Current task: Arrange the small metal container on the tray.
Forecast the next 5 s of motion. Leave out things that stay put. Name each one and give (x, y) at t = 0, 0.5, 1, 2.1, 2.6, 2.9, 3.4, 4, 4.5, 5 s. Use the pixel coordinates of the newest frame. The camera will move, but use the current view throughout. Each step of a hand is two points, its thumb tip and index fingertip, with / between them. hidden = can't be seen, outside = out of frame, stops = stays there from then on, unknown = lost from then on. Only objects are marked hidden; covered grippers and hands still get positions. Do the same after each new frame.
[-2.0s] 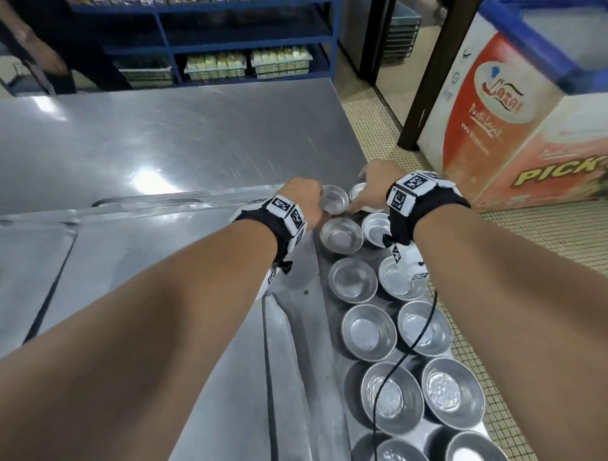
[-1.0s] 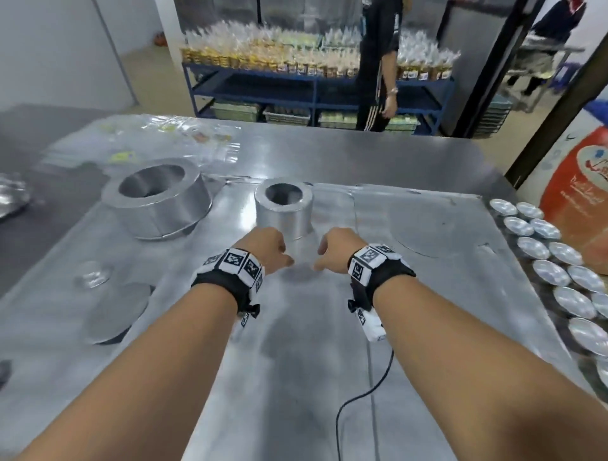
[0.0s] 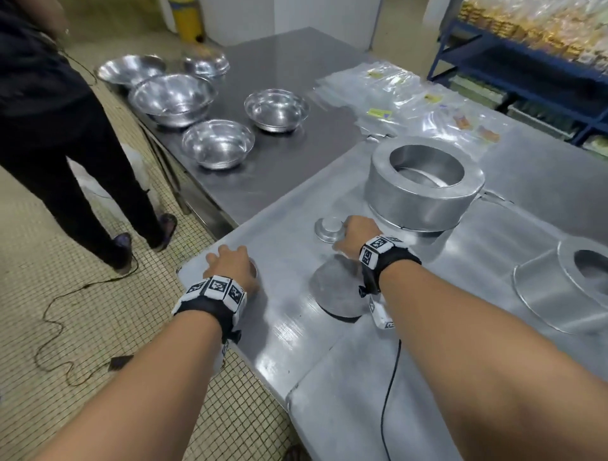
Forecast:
small round metal cup: (237, 269) (248, 270) (292, 278) outside outside outside outside outside outside outside
small round metal cup: (330, 228) (324, 233) (350, 243) outside outside outside outside outside outside outside
left hand: (254, 281)/(242, 262) (264, 280)/(247, 256) (305, 292)/(285, 259) outside outside outside outside outside outside outside
right hand: (339, 246)/(344, 238) (318, 241)/(336, 224) (346, 249)/(364, 227) outside outside outside outside outside outside outside

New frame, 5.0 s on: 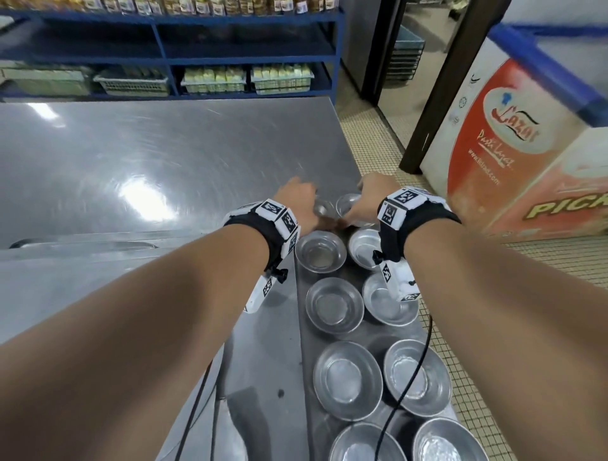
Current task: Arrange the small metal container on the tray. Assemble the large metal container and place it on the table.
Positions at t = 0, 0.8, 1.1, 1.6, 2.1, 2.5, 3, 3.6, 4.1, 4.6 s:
small round metal cup: (323, 211) (304, 214) stops
left hand: (352, 218)/(319, 214) (90, 278)/(101, 229) outside unknown
right hand: (338, 224)/(360, 201) (225, 280)/(267, 245) outside unknown

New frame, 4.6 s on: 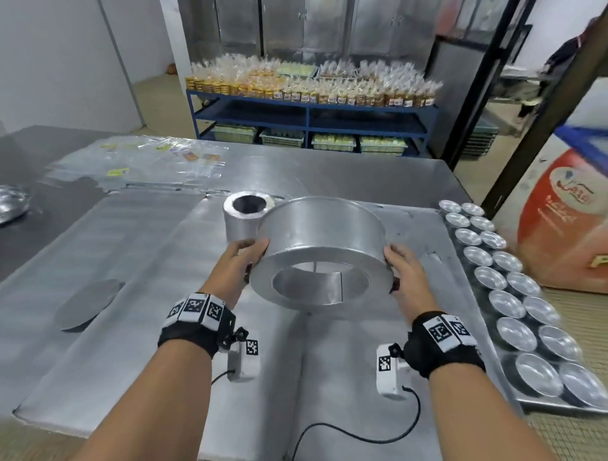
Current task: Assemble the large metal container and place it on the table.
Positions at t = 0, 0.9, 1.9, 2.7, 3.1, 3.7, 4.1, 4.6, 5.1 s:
large metal cake pan ring: (321, 254) (376, 327) (376, 350) (364, 360) stops
large flat metal disc: (399, 228) (399, 228) (399, 228) (399, 228) (384, 241) (389, 220) (402, 199) (390, 267) (377, 324)
left hand: (272, 243)/(264, 246) (319, 313)/(324, 290) (314, 306)/(313, 306) (364, 238)/(351, 225) (378, 236)/(352, 229) (368, 214)/(344, 199) (379, 186)/(353, 180) (360, 243)/(341, 228) (346, 274)/(336, 281)
right hand: (382, 247)/(382, 245) (440, 366)/(442, 339) (446, 344)/(451, 349) (416, 240)/(429, 234) (403, 241)/(421, 231) (415, 219)/(432, 202) (444, 200)/(460, 181) (442, 250)/(454, 241) (435, 312)/(440, 298)

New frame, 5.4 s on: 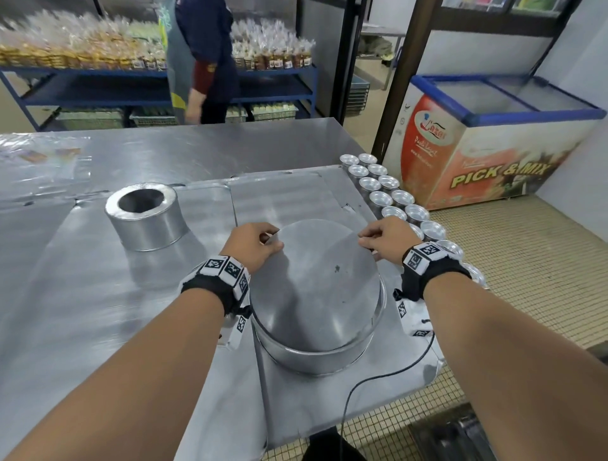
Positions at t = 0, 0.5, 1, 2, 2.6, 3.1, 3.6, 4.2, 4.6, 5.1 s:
large metal cake pan ring: (317, 333) (317, 333) (316, 303) (309, 143) (303, 126) (306, 140) stops
large flat metal disc: (316, 284) (314, 303) (314, 304) (316, 137) (308, 128) (308, 139) (309, 141) hidden hidden hidden
left hand: (280, 243)/(278, 235) (272, 264)/(278, 252) (248, 278)/(255, 278) (291, 163)/(290, 161) (295, 144)/(292, 147) (294, 136)/(290, 143) (293, 145)/(288, 149) (221, 148)/(216, 145) (125, 199)/(114, 189) (118, 207)/(106, 210)
right hand: (361, 242)/(359, 241) (367, 263)/(358, 254) (370, 267)/(375, 269) (333, 169)/(335, 164) (326, 146)/(327, 141) unknown

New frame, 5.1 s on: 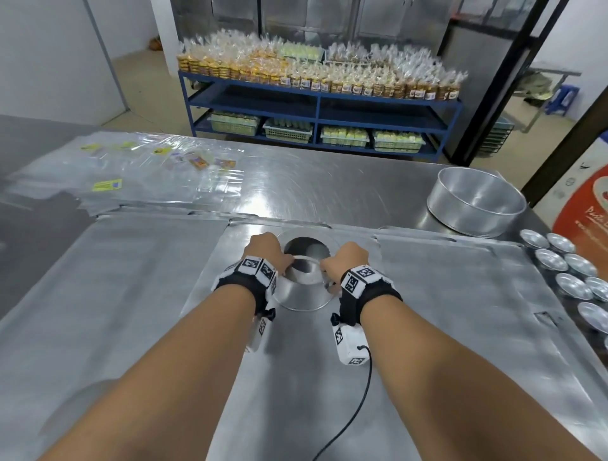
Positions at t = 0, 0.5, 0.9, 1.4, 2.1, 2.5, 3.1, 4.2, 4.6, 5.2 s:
small metal cake pan ring: (305, 269) (319, 328) (345, 440) outside outside outside outside outside outside outside
small flat metal disc: (76, 413) (76, 413) (76, 413) (76, 413) (76, 413) (76, 413) (101, 419) (118, 333) outside outside
left hand: (288, 260)/(277, 262) (289, 318)/(272, 319) (274, 389)/(270, 426) outside/(255, 450) outside/(192, 440) (140, 434)/(155, 422) outside/(80, 403) (84, 329)/(90, 309) outside/(199, 437) (190, 438)/(199, 407)
right hand: (324, 270)/(330, 272) (342, 331)/(367, 306) outside/(417, 420) outside outside outside outside outside outside outside

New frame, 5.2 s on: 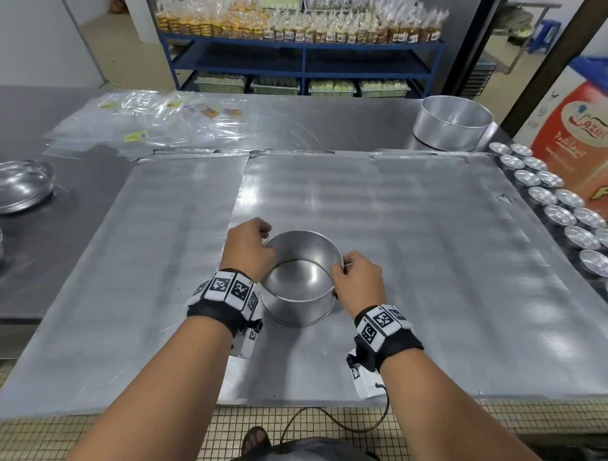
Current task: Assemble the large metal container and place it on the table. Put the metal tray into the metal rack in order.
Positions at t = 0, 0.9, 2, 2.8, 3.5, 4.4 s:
small metal cake pan ring: (300, 278) (398, 222) (419, 126) (408, 126) stops
small flat metal disc: (297, 280) (407, 230) (421, 129) (410, 127) hidden hidden
left hand: (273, 246)/(274, 233) (364, 241)/(362, 226) (403, 144)/(396, 136) (405, 117)/(396, 122) (386, 131)/(382, 134) (302, 311)/(275, 277)
right hand: (336, 264)/(336, 271) (430, 240)/(431, 247) (434, 148)/(434, 145) (421, 127)/(426, 132) (420, 131)/(428, 136) (390, 310)/(403, 302)

